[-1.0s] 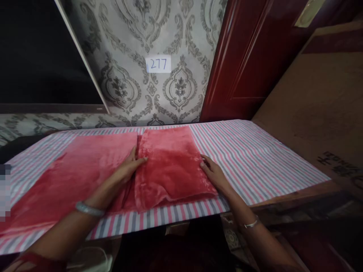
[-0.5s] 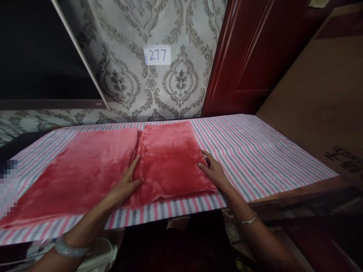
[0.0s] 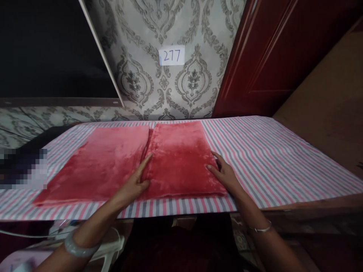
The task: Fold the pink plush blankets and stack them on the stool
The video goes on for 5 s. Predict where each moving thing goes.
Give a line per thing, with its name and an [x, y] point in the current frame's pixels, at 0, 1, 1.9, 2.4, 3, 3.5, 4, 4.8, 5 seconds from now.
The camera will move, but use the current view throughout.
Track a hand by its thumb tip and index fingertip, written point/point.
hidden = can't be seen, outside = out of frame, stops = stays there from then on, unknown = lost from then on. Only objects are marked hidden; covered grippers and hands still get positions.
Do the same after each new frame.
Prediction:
left hand: [152, 182]/[152, 155] [157, 142]/[156, 132] [155, 135]/[157, 128] [155, 135]/[156, 128] [158, 135]/[153, 127] unknown
right hand: [207, 165]/[211, 152] [205, 165]/[207, 152] [185, 136]/[189, 128] [186, 138]/[189, 130] [187, 137]/[190, 130] [186, 138]/[190, 130] [187, 137]/[189, 129] [190, 165]/[189, 149] [188, 181]/[187, 161]

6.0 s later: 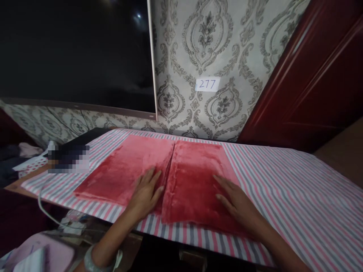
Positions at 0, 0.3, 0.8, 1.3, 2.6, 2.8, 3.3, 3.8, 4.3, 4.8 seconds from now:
pink plush blanket: [166, 180] [167, 179] [167, 177] [162, 176] [152, 175] [149, 174] [153, 176] [152, 175] [150, 175] [158, 180]
left hand: [160, 188]/[161, 173] [163, 193]/[167, 177] [104, 180]/[104, 172] [85, 199]/[86, 183] [81, 202]/[88, 185] [74, 199]/[80, 189] [78, 196]/[73, 188] [79, 196]/[77, 188] [76, 196]/[74, 189] [77, 189]/[76, 184]
right hand: [215, 194]/[211, 176] [192, 187]/[187, 172] [171, 148]/[167, 141] [147, 143]/[145, 141] [129, 141]/[134, 141] [127, 136]/[131, 139] [131, 141]/[135, 141] [127, 140]/[131, 140] [133, 140]/[135, 141] [155, 143]/[157, 143]

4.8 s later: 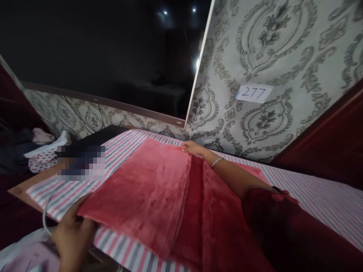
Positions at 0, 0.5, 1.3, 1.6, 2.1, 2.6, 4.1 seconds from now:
left hand: [91, 206]/[89, 196] [84, 210]/[80, 193] [177, 203]/[175, 194] [182, 210]/[180, 185] [181, 202]/[178, 182] [181, 199]/[179, 181] [231, 250]/[232, 218]
right hand: [178, 152]/[180, 151] [185, 154]/[183, 148] [183, 150]/[184, 149] [185, 152]/[186, 150] [174, 164]/[176, 151] [178, 161]/[178, 150] [204, 169]/[202, 158]

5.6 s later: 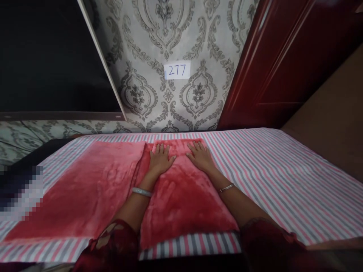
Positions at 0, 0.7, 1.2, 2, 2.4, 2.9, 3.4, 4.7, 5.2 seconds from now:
left hand: [174, 155]/[168, 146] [182, 178]/[178, 161] [176, 180]/[175, 165] [143, 225]/[158, 214] [139, 224]/[155, 211] [147, 214]/[155, 202] [154, 209]/[159, 204] [164, 220]/[169, 204] [152, 213]/[161, 209]
right hand: [186, 153]/[188, 144] [188, 174]/[187, 160] [192, 173]/[189, 161] [200, 227]/[192, 203] [194, 221]/[187, 203] [196, 213]/[193, 213] [197, 216]/[194, 214] [217, 218]/[208, 204] [227, 211]/[214, 208]

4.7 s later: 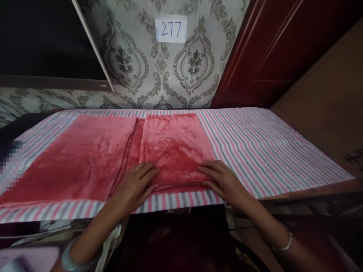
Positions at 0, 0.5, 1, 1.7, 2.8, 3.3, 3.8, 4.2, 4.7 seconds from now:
pink plush blanket: [129, 155] [128, 155] [131, 152] [130, 157] [129, 160] [127, 158] [115, 159] [59, 166] [78, 168]
left hand: [156, 184]/[160, 171] [144, 180]/[152, 177] [143, 181]/[150, 177] [168, 173]/[168, 153] [190, 188]/[195, 166] [171, 177]/[181, 157] [154, 172]/[155, 151] [21, 180]/[19, 177] [33, 183]/[29, 179]
right hand: [203, 180]/[196, 170] [212, 175]/[201, 173] [218, 177]/[212, 174] [187, 177]/[182, 160] [216, 163]/[213, 152] [213, 142]/[207, 144] unknown

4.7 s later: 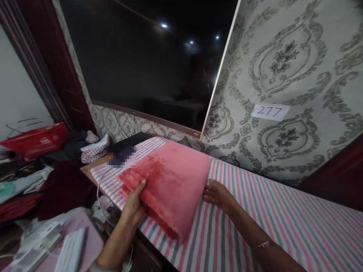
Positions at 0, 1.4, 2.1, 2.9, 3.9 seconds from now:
pink plush blanket: [167, 185] [170, 181] [270, 238] [273, 227] [260, 219]
left hand: [148, 182]/[147, 178] [158, 162]/[155, 167] [223, 205]/[218, 201] [227, 162]/[220, 156] [208, 195]/[201, 192]
right hand: [207, 178]/[206, 178] [194, 176]/[195, 167] [339, 238]/[319, 229] outside outside

